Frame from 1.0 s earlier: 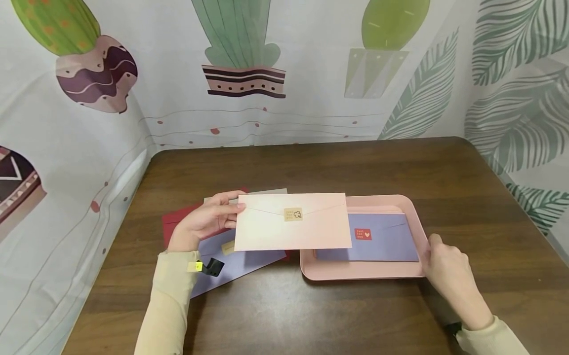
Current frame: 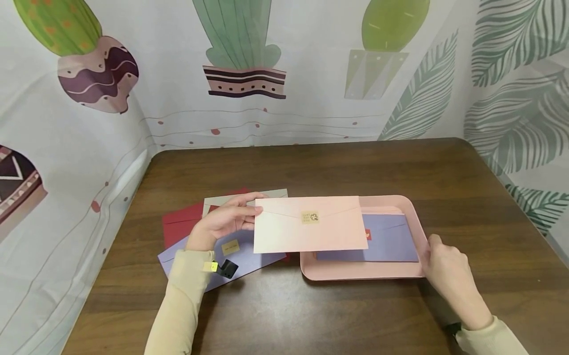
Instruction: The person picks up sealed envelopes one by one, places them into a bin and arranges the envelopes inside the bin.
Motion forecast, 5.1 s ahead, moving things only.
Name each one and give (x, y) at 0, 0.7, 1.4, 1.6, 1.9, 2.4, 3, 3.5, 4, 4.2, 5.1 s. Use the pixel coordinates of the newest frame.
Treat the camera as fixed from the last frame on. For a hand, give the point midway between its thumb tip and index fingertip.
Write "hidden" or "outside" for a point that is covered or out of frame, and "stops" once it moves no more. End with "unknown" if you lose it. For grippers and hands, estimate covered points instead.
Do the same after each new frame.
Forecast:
pink envelope with tan sticker: (309, 224) (320, 224) (328, 227) (331, 228) (334, 228) (341, 230) (349, 232) (357, 233) (367, 241) stops
left hand: (259, 208) (269, 207) (280, 208) (284, 209) (287, 209) (294, 211) (302, 214) (309, 216) (293, 210) (277, 207) (202, 242)

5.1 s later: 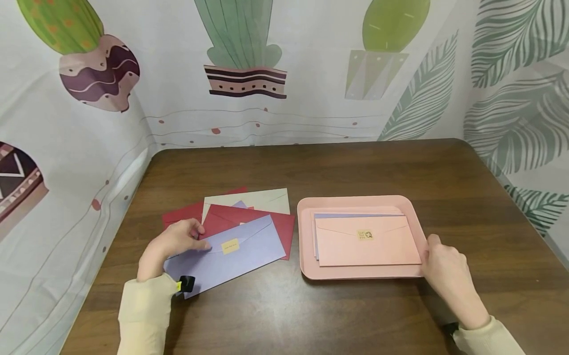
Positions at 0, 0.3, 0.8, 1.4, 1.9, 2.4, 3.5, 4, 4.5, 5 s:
purple envelope with gold sticker: (231, 253) (232, 254) (232, 254) (224, 250) (218, 243) (223, 233) (240, 235) (246, 233) (256, 234) (265, 235)
left hand: (202, 240) (196, 251) (194, 253) (188, 246) (180, 237) (177, 228) (193, 224) (202, 218) (212, 217) (215, 213)

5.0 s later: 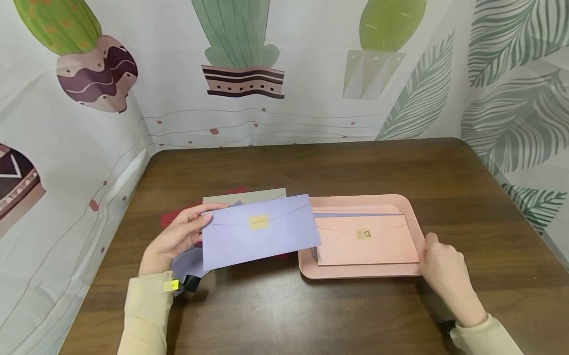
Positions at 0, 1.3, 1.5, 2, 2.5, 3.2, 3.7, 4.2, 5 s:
purple envelope with gold sticker: (260, 232) (288, 231) (292, 233) (300, 232) (308, 233) (316, 232) (321, 232) (328, 232) (343, 233)
left hand: (214, 213) (242, 207) (246, 207) (254, 207) (263, 208) (270, 209) (275, 208) (283, 208) (300, 210)

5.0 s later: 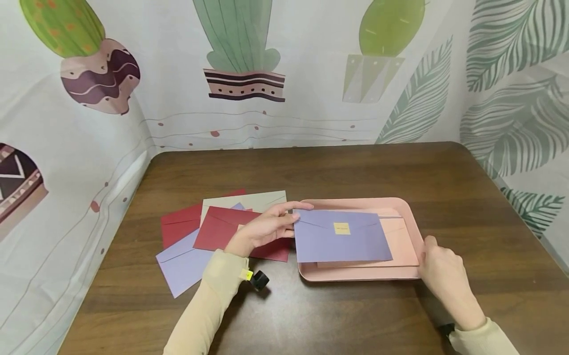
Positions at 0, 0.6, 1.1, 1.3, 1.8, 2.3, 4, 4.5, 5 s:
purple envelope with gold sticker: (342, 236) (363, 243) (364, 248) stops
red envelope with gold sticker: (227, 230) (227, 230) (227, 230) (227, 230) (241, 235) (245, 236) hidden hidden hidden
left hand: (300, 212) (308, 217) (259, 204) (240, 203) (218, 210) (217, 219) unknown

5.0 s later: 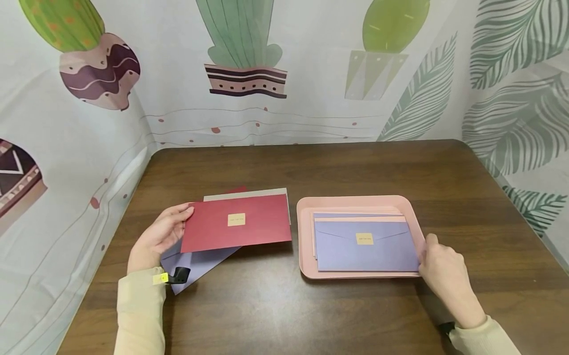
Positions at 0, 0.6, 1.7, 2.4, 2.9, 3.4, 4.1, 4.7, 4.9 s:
red envelope with gold sticker: hidden (243, 223) (251, 222) (258, 222) (259, 220) (264, 222) (272, 225) (277, 226) (278, 226)

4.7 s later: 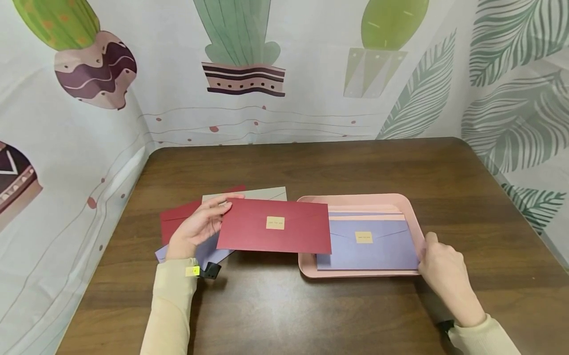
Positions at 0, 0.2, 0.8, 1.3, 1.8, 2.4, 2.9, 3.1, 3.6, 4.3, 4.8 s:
red envelope with gold sticker: (276, 226) (277, 225) (283, 224) (286, 225) (291, 227) (298, 228) (310, 231) (312, 232) (319, 232) (336, 232) (351, 232)
left hand: (232, 201) (233, 202) (238, 202) (242, 203) (246, 203) (254, 203) (267, 205) (269, 208) (277, 208) (294, 209) (308, 212)

